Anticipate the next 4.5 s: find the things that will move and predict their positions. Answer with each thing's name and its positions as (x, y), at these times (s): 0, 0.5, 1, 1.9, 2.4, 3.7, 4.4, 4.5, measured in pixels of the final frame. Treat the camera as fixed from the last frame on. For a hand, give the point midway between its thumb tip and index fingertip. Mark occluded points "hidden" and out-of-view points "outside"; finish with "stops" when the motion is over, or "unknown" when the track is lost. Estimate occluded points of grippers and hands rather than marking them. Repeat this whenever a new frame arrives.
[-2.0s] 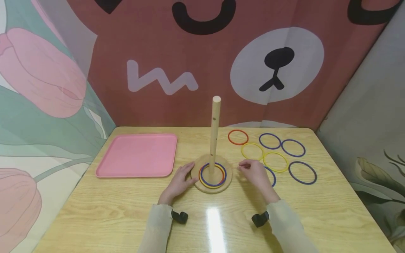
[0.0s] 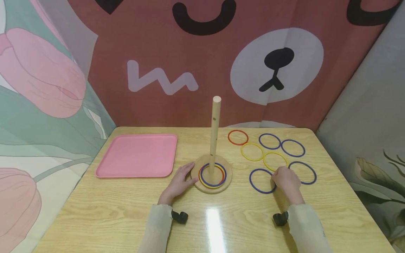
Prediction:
blue plastic ring: (263, 181) (259, 182) (256, 180) (255, 145) (253, 123) (219, 113) (219, 119) (219, 123)
right hand: (279, 181) (271, 177) (268, 174) (270, 142) (271, 119) (235, 109) (233, 115) (234, 119)

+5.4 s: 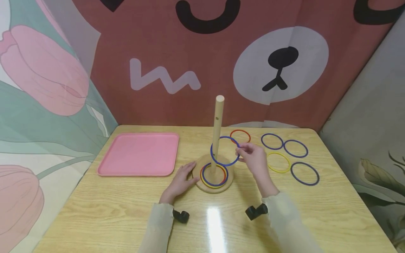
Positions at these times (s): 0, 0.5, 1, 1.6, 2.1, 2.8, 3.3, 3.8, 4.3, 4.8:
blue plastic ring: (226, 151) (223, 163) (219, 172) (217, 175) stops
blue plastic ring: (305, 174) (305, 174) (305, 174) (305, 174) (305, 174) (305, 174) (305, 174) (305, 174) (300, 174) (296, 172)
right hand: (238, 148) (235, 159) (230, 168) (229, 169) (244, 167) (281, 159) (308, 162) (321, 176) (316, 175) (311, 170)

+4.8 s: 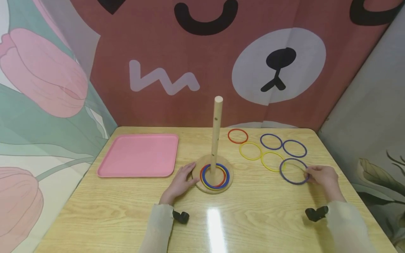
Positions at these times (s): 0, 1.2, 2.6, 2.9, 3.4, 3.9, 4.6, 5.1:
blue plastic ring: (295, 171) (273, 136) (236, 96) (229, 100) (223, 114) (223, 132) (219, 154) (218, 169)
right hand: (310, 170) (289, 132) (252, 92) (245, 95) (238, 108) (237, 126) (233, 148) (230, 163)

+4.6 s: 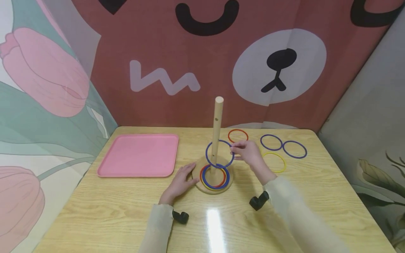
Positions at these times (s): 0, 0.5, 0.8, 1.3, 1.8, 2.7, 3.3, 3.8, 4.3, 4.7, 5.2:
blue plastic ring: (220, 154) (218, 169) (219, 172) stops
right hand: (233, 148) (230, 163) (230, 167) (228, 170) (229, 170) (249, 160) (274, 156) (286, 161) (289, 169) (289, 170) (287, 165)

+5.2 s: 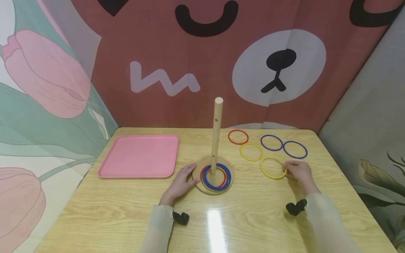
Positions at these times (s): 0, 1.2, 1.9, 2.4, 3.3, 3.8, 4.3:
yellow plastic ring: (273, 167) (260, 132) (235, 110) (227, 116) (218, 118) (217, 134) (216, 147)
right hand: (287, 165) (277, 126) (253, 105) (240, 110) (233, 113) (231, 129) (231, 143)

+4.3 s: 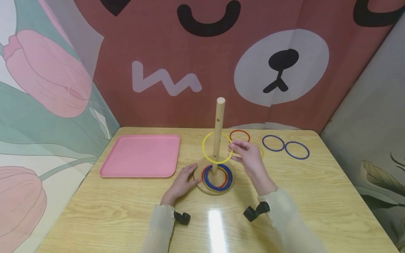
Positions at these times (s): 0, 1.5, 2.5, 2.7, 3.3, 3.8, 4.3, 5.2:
yellow plastic ring: (218, 148) (220, 174) stops
yellow plastic ring: (252, 153) (252, 153) (252, 153) (252, 153) (252, 153) (252, 153) (253, 152) (252, 161)
right hand: (233, 144) (233, 169) (234, 173) (235, 173) (246, 163) (261, 154) (265, 156) (265, 159)

